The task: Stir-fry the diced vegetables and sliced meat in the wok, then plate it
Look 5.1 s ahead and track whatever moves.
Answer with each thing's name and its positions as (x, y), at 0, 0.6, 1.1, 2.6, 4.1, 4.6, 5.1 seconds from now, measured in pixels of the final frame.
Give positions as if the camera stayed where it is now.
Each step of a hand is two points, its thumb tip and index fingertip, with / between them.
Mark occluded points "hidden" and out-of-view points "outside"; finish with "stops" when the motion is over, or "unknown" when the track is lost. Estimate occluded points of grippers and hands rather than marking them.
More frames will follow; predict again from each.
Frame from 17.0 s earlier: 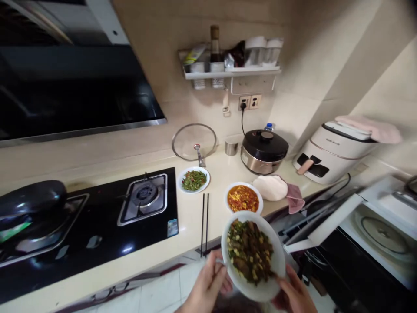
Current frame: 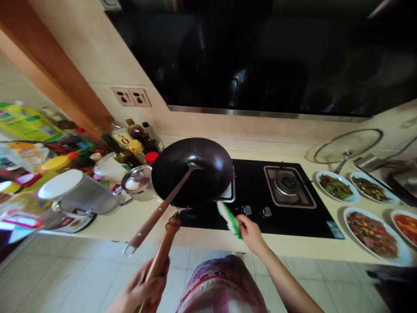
black wok with wooden handle: (192, 172) (216, 171) (217, 171) (217, 171) hidden hidden hidden
green and white striped cloth: (230, 219) (239, 232) (240, 206) (201, 236) outside outside outside
left hand: (162, 278)/(163, 273) (199, 232)/(198, 234) (190, 250)/(195, 251) (188, 244)/(191, 246) outside unknown
right hand: (242, 225)/(234, 222) (244, 235)/(237, 222) (229, 213)/(231, 211) (206, 250)/(203, 238) outside outside outside

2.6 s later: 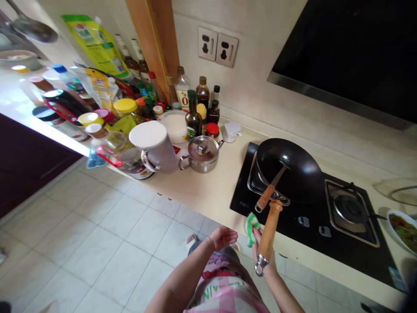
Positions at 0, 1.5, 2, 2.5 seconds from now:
green and white striped cloth: (252, 229) outside outside outside
left hand: (230, 227)/(233, 230) outside outside outside
right hand: (255, 243)/(251, 229) outside outside outside

